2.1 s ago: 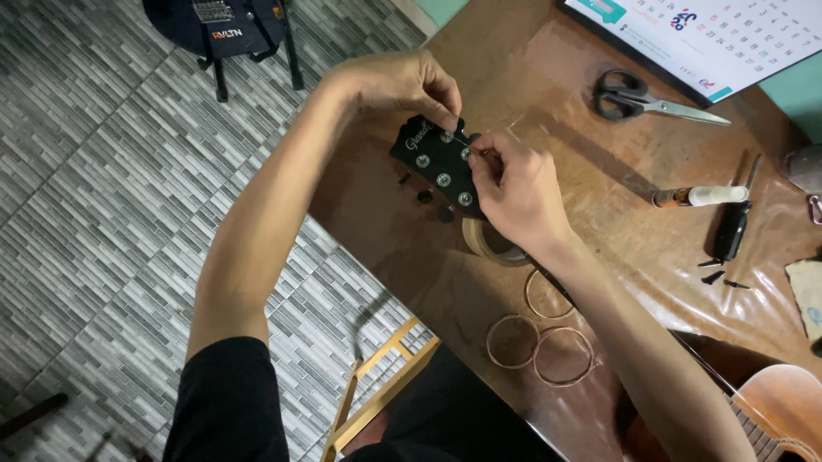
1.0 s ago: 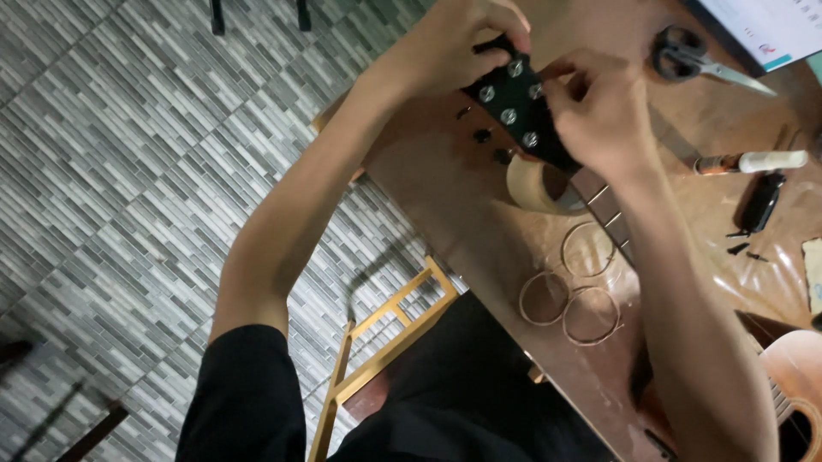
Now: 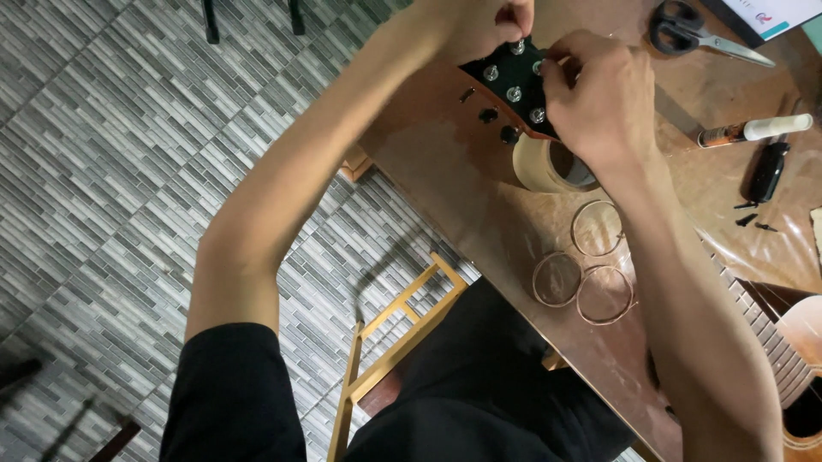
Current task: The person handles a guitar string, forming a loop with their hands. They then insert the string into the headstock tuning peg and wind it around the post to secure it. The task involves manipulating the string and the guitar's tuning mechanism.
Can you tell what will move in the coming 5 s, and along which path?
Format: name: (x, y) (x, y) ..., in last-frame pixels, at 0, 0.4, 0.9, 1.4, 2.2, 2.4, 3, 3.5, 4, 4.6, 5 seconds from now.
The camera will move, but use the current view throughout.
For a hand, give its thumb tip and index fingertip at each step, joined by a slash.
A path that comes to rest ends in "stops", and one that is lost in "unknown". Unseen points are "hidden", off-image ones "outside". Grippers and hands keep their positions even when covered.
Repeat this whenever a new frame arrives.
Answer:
thin uncoiled guitar string: (536, 50) (537, 46) (514, 32) (519, 33) (519, 37) (521, 38) (522, 46) (518, 49) (522, 41) (512, 34) (525, 29)
left hand: (520, 23)/(512, 44) (514, 23)/(513, 41) (496, 42)/(507, 38) (511, 38)/(514, 40) (514, 38)/(513, 36) (514, 40)/(515, 36) (518, 38)/(516, 32) (517, 42)/(516, 35) (517, 35)/(515, 35) (507, 35)/(510, 30) (505, 32)/(514, 18)
right hand: (556, 66)/(547, 63) (563, 69)/(571, 39) (521, 29)/(539, 46) (535, 26)/(524, 47) (539, 38)/(533, 46) (551, 45)/(538, 51) (516, 42)/(527, 54) (513, 48)/(516, 59) (542, 33)/(534, 54) (519, 33)/(519, 43) (541, 20)/(540, 21)

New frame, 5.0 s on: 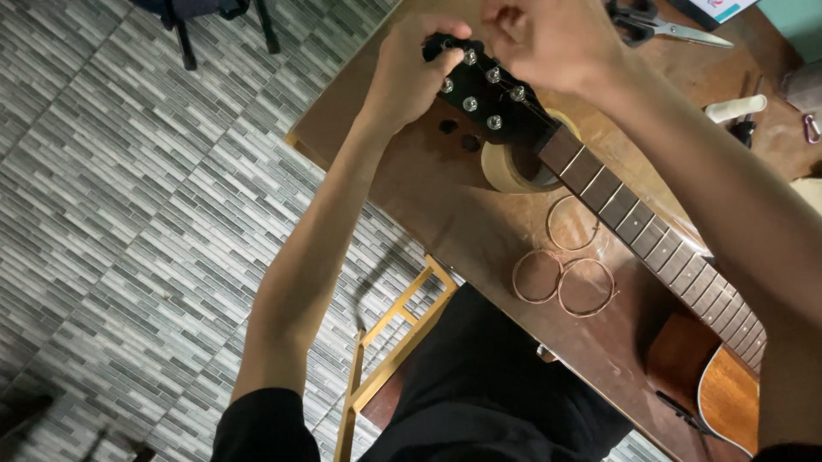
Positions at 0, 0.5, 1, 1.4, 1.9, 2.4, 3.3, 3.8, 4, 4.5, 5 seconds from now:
thin uncoiled guitar string: (478, 41) (471, 54) (477, 56) (483, 50) (470, 54) (474, 60) (491, 74) (453, 135) (468, 135) (483, 175) (512, 389)
left hand: (458, 46)/(465, 31) (470, 55)/(455, 67) (464, 54)/(473, 53) (470, 57)/(478, 44) (464, 85)/(479, 47) (467, 76)/(472, 52) (485, 71)/(487, 72) (429, 135)/(427, 136) (422, 166)/(423, 177) (427, 299)/(424, 298) (510, 392)/(501, 393)
right hand: (492, 31)/(491, 32) (481, 60)/(505, 65) (495, 66)/(484, 70) (498, 57)/(492, 77) (494, 59)/(495, 74) (490, 60)/(476, 77) (489, 77)/(483, 76) (469, 152)/(488, 150) (537, 54)/(514, 64) (596, 20)/(575, 21) (528, 411)/(523, 410)

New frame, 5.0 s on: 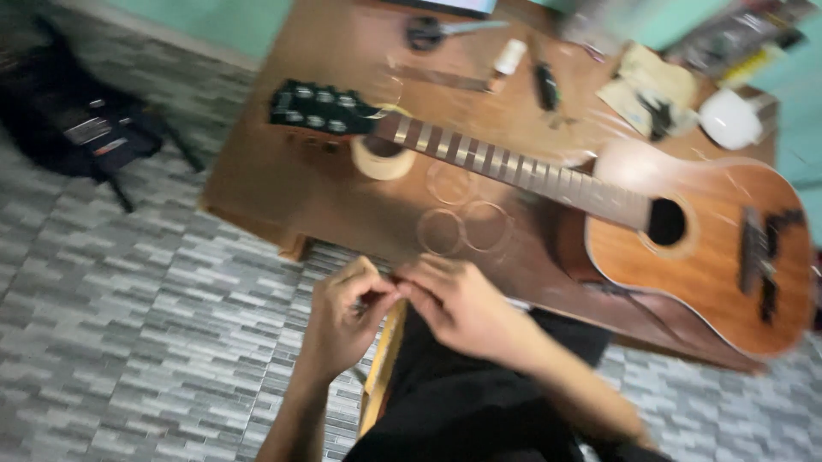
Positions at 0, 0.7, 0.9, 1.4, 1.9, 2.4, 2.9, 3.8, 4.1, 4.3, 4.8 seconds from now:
thin uncoiled guitar string: (396, 282) (601, 368) (587, 374) (552, 389) (606, 346) (642, 350) (661, 329) (669, 342) (670, 329) (655, 328) (615, 312)
left hand: (402, 291)/(398, 296) (481, 417)/(493, 411) (405, 423)/(423, 411) (530, 404)/(543, 404) (650, 424)/(643, 425) (634, 440)/(620, 434) (639, 415)/(625, 412) (614, 397)/(609, 401) (582, 376)/(575, 379) (566, 373)/(556, 369) (621, 393)/(630, 366)
right hand: (401, 285)/(405, 291) (528, 440)/(516, 425) (505, 439)/(497, 419) (540, 448)/(529, 422) (636, 433)/(631, 417) (633, 445)/(635, 441) (625, 421)/(627, 417) (615, 407)/(613, 402) (613, 394)/(596, 389) (599, 398)/(586, 393) (622, 374)/(616, 375)

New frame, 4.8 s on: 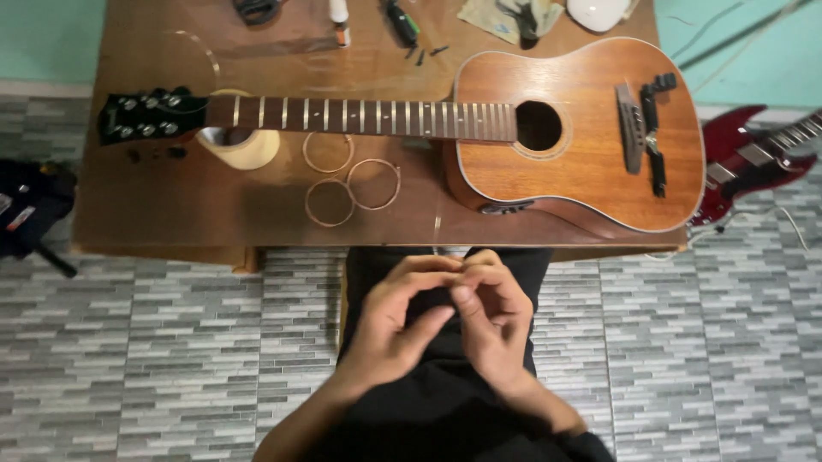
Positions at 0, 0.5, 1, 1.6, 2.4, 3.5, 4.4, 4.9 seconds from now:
thin uncoiled guitar string: (437, 228) (387, 242) (363, 232) (395, 216) (451, 206) (401, 227) (440, 203) (430, 212)
left hand: (449, 305)/(458, 276) (435, 292)/(445, 290) (441, 285)/(452, 286) (450, 279)/(459, 278) (464, 250)/(472, 251) (449, 286)/(448, 284) (444, 306)/(436, 310) (445, 295)/(458, 298)
right hand: (460, 286)/(458, 289) (464, 282)/(467, 266) (456, 285)/(456, 285) (456, 280)/(456, 286) (473, 257)/(473, 262) (460, 281)/(455, 282) (450, 313)/(453, 312) (462, 297)/(459, 298)

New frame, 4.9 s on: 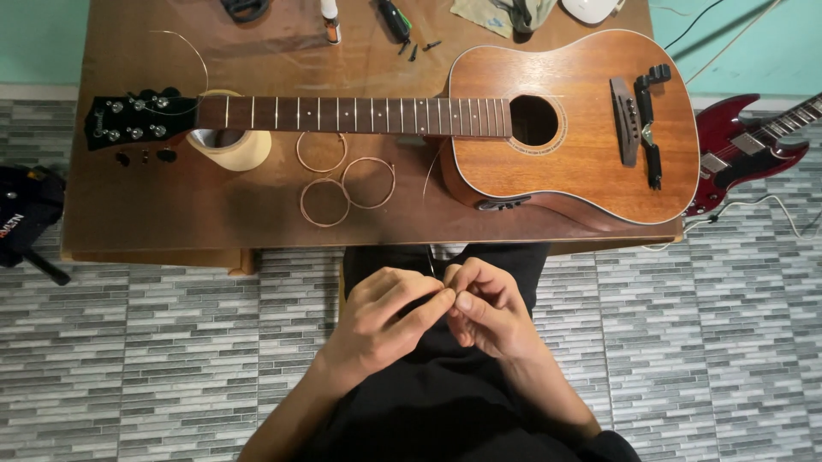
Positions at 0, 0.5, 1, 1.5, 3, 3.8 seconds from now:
thin uncoiled guitar string: (425, 212) (440, 225) (459, 230) (449, 250) (457, 230) (450, 238)
left hand: (442, 296)/(455, 299) (438, 297)/(442, 300) (444, 282)/(451, 281) (450, 287)/(443, 291) (447, 291)/(448, 291) (455, 297)/(449, 302)

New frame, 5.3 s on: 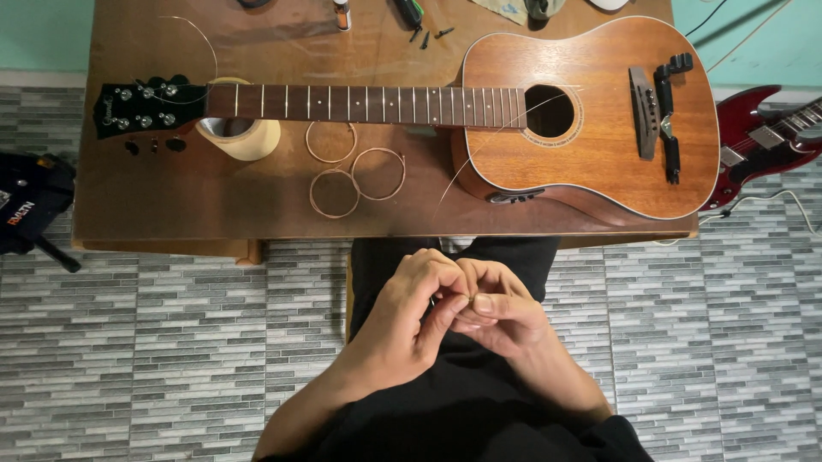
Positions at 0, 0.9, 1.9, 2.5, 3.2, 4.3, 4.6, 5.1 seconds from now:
thin uncoiled guitar string: (439, 208) (449, 210) (438, 228) (457, 221) (462, 224) (459, 230) (471, 235) (482, 232)
left hand: (461, 296)/(457, 300) (468, 301)/(468, 294) (456, 328)/(456, 329) (471, 329)/(478, 323) (474, 334)/(476, 329) (515, 420)/(506, 409) (512, 410)/(507, 389) (506, 388)/(514, 381)
right hand: (478, 303)/(478, 301) (474, 294)/(477, 297) (468, 332)/(464, 328) (491, 336)/(488, 316) (491, 324)/(481, 322) (535, 405)/(525, 404) (532, 394)/(520, 397) (529, 385)/(533, 380)

